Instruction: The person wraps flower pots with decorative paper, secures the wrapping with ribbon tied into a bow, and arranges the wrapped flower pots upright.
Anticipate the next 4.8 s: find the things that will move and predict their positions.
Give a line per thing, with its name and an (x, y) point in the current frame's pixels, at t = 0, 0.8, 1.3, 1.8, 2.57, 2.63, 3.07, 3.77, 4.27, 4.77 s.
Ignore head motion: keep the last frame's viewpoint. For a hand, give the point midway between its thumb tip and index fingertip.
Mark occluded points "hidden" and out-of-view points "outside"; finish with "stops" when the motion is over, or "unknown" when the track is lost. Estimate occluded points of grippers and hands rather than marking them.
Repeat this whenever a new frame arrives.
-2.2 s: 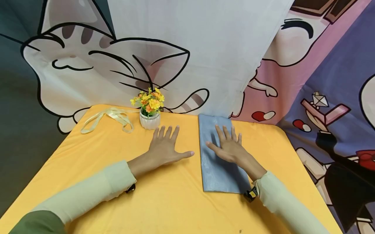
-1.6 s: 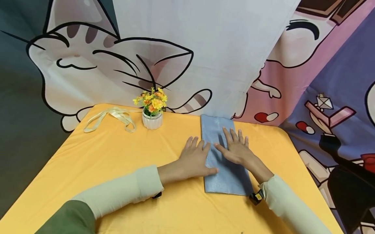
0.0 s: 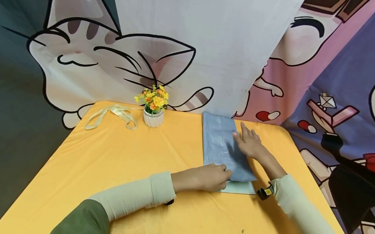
blue wrapping paper sheet: (224, 151) (225, 152) (225, 151) (224, 151) (205, 150) (204, 150) (202, 152) stops
left hand: (226, 184) (215, 180) (214, 174) (210, 172) (185, 190) (183, 191) (177, 201) (181, 147) (179, 145) (165, 132)
right hand: (238, 127) (236, 145) unknown

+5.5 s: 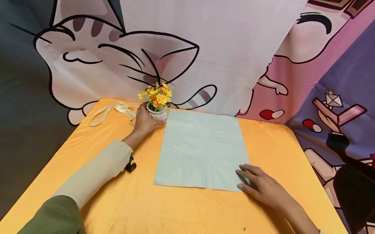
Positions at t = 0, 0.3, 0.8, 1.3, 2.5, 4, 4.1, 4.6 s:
white pot with yellow flowers: (157, 105) (157, 106) (157, 105) (157, 105) (156, 100) (234, 133) (235, 136) (240, 143)
left hand: (155, 112) (155, 111) (156, 110) (154, 114) (156, 108) (222, 135) (223, 136) (230, 140)

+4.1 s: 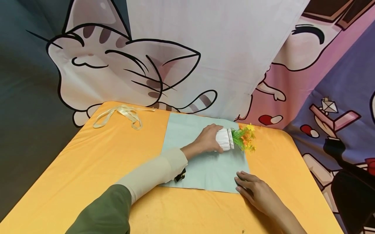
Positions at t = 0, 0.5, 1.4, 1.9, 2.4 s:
white pot with yellow flowers: (234, 138) (239, 146) (238, 146) (236, 144) (227, 143)
left hand: (223, 139) (229, 143) (226, 142) (202, 145) (171, 139)
right hand: (236, 185) (236, 185) (236, 185) (233, 169) (225, 143)

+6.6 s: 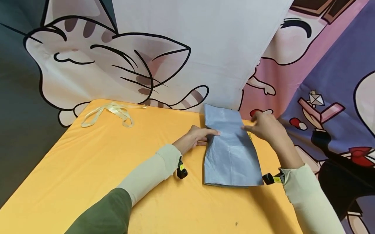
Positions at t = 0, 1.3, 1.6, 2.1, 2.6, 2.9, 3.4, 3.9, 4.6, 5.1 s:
blue wrapping paper sheet: (230, 148) (224, 155) (225, 156) (224, 157) (225, 156) (225, 155) (222, 148) (226, 142) (221, 134) (222, 134)
white pot with yellow flowers: (248, 134) hidden hidden hidden hidden (247, 137) (247, 141) (241, 128) (225, 116) (226, 116)
left hand: (208, 130) (209, 130) (207, 130) (207, 131) (212, 125) (221, 128) (222, 132) (222, 133) (219, 134) (216, 136)
right hand: (243, 128) (215, 140) (214, 140) (214, 141) (215, 141) (217, 142) (222, 139) (226, 139) stops

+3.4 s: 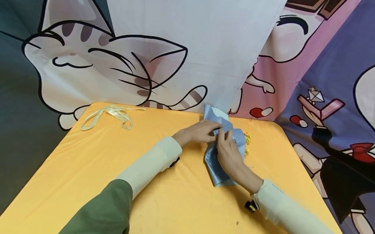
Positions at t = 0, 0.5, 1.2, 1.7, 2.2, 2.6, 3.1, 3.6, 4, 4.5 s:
blue wrapping paper sheet: (221, 148) (225, 142) (220, 133) (221, 134) (219, 133) (206, 130) (182, 126) (179, 125) (174, 128) (176, 129)
white pot with yellow flowers: (246, 140) (240, 127) (224, 116) (225, 115) (224, 114) (209, 111) (183, 106) stops
left hand: (221, 132) (221, 133) (218, 133) (216, 136) (214, 139) (201, 134) (177, 130) (173, 129) (173, 129) (167, 122)
right hand: (221, 139) (225, 139) (226, 138) (225, 138) (226, 137) (210, 133) (187, 128) (183, 127) (178, 120) (173, 124)

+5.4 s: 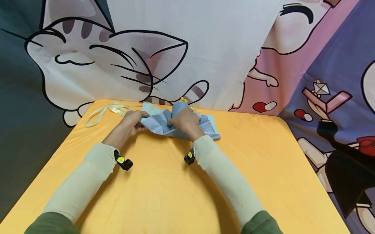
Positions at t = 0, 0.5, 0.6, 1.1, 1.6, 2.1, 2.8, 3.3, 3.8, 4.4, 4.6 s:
blue wrapping paper sheet: (175, 124) (176, 124) (176, 124) (177, 125) (179, 127) (181, 126) (186, 127) (189, 126) (190, 126) stops
right hand: (178, 117) (179, 116) (179, 116) (181, 112) (179, 107) (188, 109) (183, 115) (189, 115) (193, 113) (194, 121) (205, 119)

